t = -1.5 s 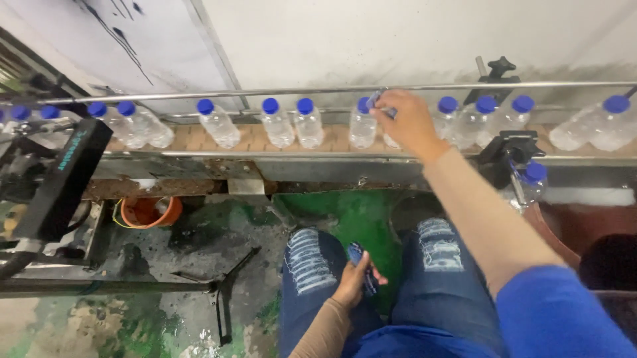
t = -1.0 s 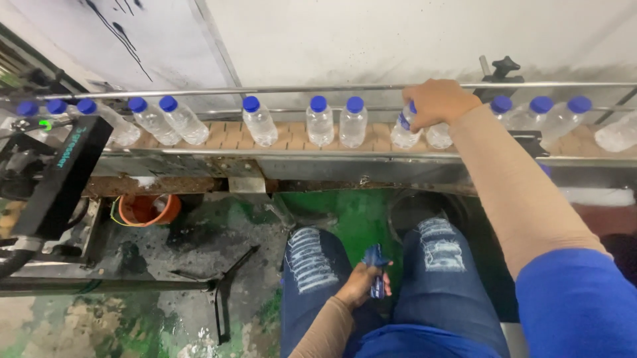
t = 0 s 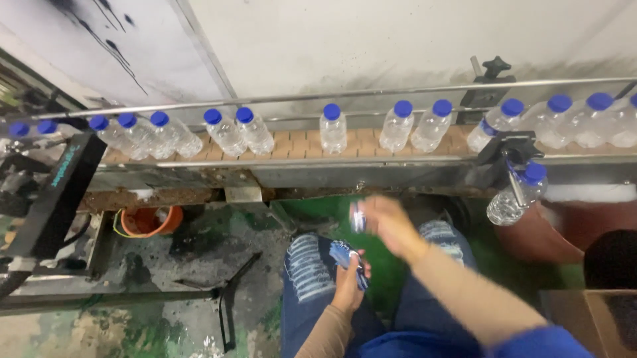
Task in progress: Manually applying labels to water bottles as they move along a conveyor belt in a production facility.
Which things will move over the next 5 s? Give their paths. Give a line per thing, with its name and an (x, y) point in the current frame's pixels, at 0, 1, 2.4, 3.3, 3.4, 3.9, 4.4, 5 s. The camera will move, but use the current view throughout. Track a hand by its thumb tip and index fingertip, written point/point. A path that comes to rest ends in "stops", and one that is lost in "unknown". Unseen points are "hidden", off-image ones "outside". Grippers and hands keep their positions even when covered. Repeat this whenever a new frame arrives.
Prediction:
bundle of blue labels: (348, 262) (365, 264) (354, 261) (358, 263) (350, 261) (342, 259) (351, 259) (366, 262)
blue sleeve label: (358, 219) (417, 130) (553, 127) hidden hidden hidden hidden hidden
blue sleeve label: hidden hidden (383, 110) (470, 137) stops
blue sleeve label: hidden hidden hidden hidden hidden hidden (380, 198) (444, 131)
left hand: (354, 253)/(362, 252) (379, 268)/(379, 264) (360, 257)/(369, 264) (373, 262)/(367, 255) (364, 259)/(360, 252) (358, 259)/(350, 256) (357, 255)/(367, 252) (379, 269)/(379, 265)
right hand: (359, 209)/(359, 209) (422, 140)/(423, 121) (378, 121)/(379, 116) (370, 251)/(368, 223) (364, 267)/(366, 260) (361, 242)/(357, 221) (378, 194)/(379, 196) (449, 140)/(439, 116)

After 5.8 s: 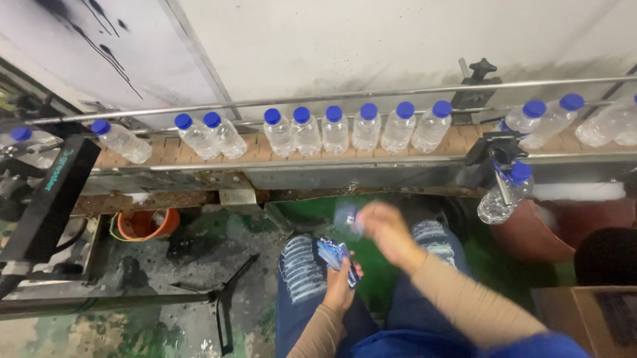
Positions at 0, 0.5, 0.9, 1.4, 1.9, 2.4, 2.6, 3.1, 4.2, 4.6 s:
bundle of blue labels: (337, 259) (348, 260) (352, 261) (332, 262) (334, 260) (346, 261) (349, 262) (342, 260) (328, 258) (348, 259)
blue sleeve label: (348, 219) (403, 124) (438, 131) (518, 119) (518, 119) (518, 119) (518, 119) hidden hidden hidden
blue sleeve label: hidden hidden hidden hidden (351, 237) (399, 118) (414, 123) (589, 124) stops
blue sleeve label: hidden hidden hidden hidden hidden hidden hidden hidden (345, 250) (370, 108)
left hand: (347, 256)/(346, 252) (365, 264)/(366, 259) (366, 264)/(367, 260) (345, 258)/(344, 259) (342, 259)/(348, 256) (360, 260)/(360, 259) (358, 272)/(364, 259) (359, 261)/(357, 258) (341, 254)/(342, 255) (361, 261)/(364, 268)
right hand: (358, 223)/(360, 221) (412, 125)/(405, 91) (441, 147)/(431, 101) (356, 265)/(351, 257) (352, 229)/(349, 233) (400, 131)/(388, 106) (411, 136)/(408, 117) (360, 246)/(362, 207) (347, 243)/(344, 251) (359, 120)/(365, 105)

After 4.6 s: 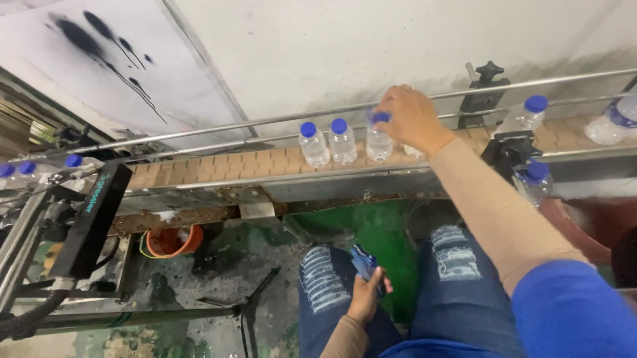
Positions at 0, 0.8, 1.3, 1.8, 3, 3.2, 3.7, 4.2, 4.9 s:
bundle of blue labels: (367, 266) (363, 265) (356, 265) (374, 271) (388, 285) (389, 280) (395, 278) (393, 279) (372, 272)
blue sleeve label: (378, 116) (538, 118) (538, 118) (538, 118) hidden hidden hidden hidden hidden
blue sleeve label: hidden hidden (379, 268) (393, 234) (390, 222) (376, 186) (355, 126) (406, 138) (473, 138)
left hand: (381, 268)/(384, 275) (381, 264)/(375, 259) (367, 262)/(363, 265) (384, 266)/(388, 272) (402, 270)/(398, 279) (396, 277)/(401, 269) (405, 276)/(406, 275) (402, 274)/(404, 275) (379, 258)/(381, 259)
right hand: (370, 129)/(374, 113) (377, 266)/(381, 247) (381, 264)/(385, 269) (394, 238)/(395, 223) (384, 245)/(389, 222) (370, 207)/(372, 185) (350, 137)/(347, 104) (408, 147)/(409, 133) (382, 267)/(385, 273)

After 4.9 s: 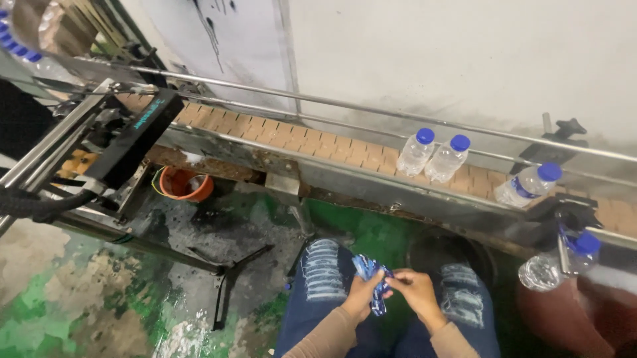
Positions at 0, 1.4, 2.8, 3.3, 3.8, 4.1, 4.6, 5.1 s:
bundle of blue labels: (372, 280) (377, 285) (379, 293) (378, 284) (376, 275) (370, 275) (378, 279) (378, 281)
blue sleeve label: (387, 276) (548, 182) hidden hidden hidden hidden hidden hidden
blue sleeve label: hidden hidden hidden hidden hidden (406, 274) (426, 209) (359, 108)
left hand: (384, 270)/(385, 272) (384, 285)/(389, 277) (383, 293)/(388, 290) (381, 284)/(389, 286) (387, 276)/(387, 276) (382, 268)/(385, 272) (389, 272)/(388, 281) (382, 278)/(391, 277)
right hand: (385, 280)/(386, 287) (390, 305)/(372, 244) (373, 322)/(373, 265) (394, 268)/(387, 265) (387, 277)/(392, 273) (388, 277)/(387, 278) (410, 221)/(407, 220) (362, 123)/(368, 123)

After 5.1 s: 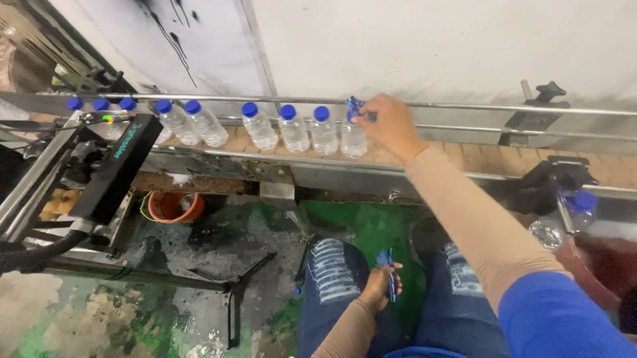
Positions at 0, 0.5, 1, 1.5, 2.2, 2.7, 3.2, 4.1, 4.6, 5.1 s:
bundle of blue labels: (388, 272) (397, 275) (384, 273) (380, 273) (395, 284) (377, 272) (368, 269) (379, 274) (384, 270) (374, 265)
blue sleeve label: (356, 107) (391, 140) (632, 140) (632, 140) (632, 140) (632, 140) (632, 140) hidden hidden hidden
blue sleeve label: hidden hidden hidden (408, 181) (449, 142) outside outside outside outside hidden
blue sleeve label: hidden hidden hidden hidden hidden hidden hidden (474, 119) (511, 149) (563, 150)
left hand: (392, 269)/(400, 267) (407, 274)/(408, 273) (398, 261)/(395, 260) (394, 260)/(389, 262) (405, 277)/(407, 273) (385, 257)/(384, 261) (370, 251)/(373, 261) (380, 254)/(384, 269) (393, 277)/(395, 260) (388, 259)/(385, 257)
right hand: (350, 119)/(356, 118) (399, 146)/(385, 129) (392, 258)/(399, 235) (392, 194)/(390, 191) (440, 153)/(433, 133) (385, 264)/(389, 251) (370, 254)/(373, 239) (476, 128)/(478, 113) (513, 164)/(511, 115) (390, 266)/(395, 252)

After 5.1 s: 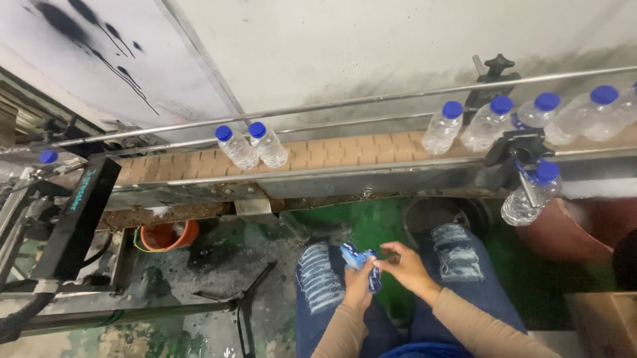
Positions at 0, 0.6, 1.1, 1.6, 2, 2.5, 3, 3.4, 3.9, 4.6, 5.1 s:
bundle of blue labels: (360, 265) (356, 261) (367, 263) (375, 264) (365, 262) (371, 263) (374, 262) (379, 263) (377, 263) (377, 263) (368, 262)
blue sleeve label: hidden (363, 207) (352, 126) (409, 144) (588, 130) (588, 130) (588, 130) (588, 130) (588, 130) hidden hidden
blue sleeve label: hidden hidden hidden hidden hidden (398, 244) (402, 241) (404, 235) (382, 120) (423, 137) (480, 133)
left hand: (374, 256)/(371, 254) (365, 252)/(368, 251) (376, 267)/(377, 257) (387, 268)/(389, 267) (380, 259)/(377, 257) (383, 256)/(385, 263) (380, 266)/(387, 259) (393, 264)/(390, 261) (386, 265)/(384, 259) (386, 262)/(387, 264) (373, 253)/(383, 255)
right hand: (374, 264)/(378, 248) (367, 200)/(365, 201) (351, 137)/(346, 110) (402, 143)/(410, 139) (379, 245)/(383, 214) (405, 236)/(396, 236) (409, 232)/(407, 230) (410, 228)/(408, 230) (375, 134)/(375, 130) (419, 148)/(408, 106) (381, 265)/(383, 264)

